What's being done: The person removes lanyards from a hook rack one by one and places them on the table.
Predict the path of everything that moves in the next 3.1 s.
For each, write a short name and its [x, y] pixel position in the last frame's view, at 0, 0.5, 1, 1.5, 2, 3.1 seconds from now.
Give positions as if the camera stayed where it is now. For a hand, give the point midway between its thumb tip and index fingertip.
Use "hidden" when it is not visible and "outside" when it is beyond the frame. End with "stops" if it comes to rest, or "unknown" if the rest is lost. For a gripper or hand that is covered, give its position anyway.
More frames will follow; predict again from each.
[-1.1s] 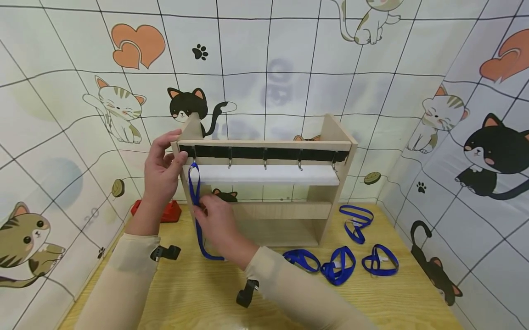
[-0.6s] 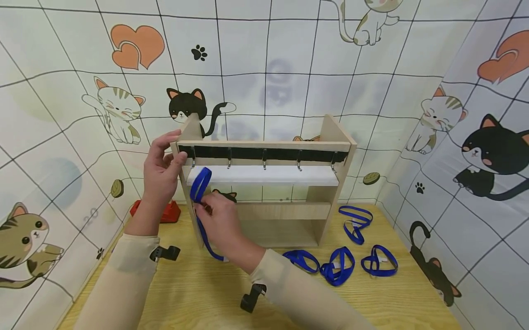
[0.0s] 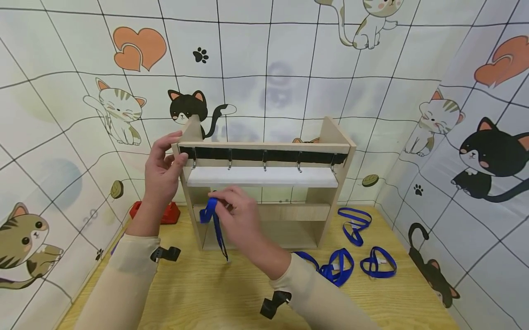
blue lanyard: [215, 223] [238, 225] [263, 221] [250, 237] [250, 255] [247, 271]
right hand: [214, 199] [240, 195] [264, 194] [253, 209] [256, 234] [260, 261]

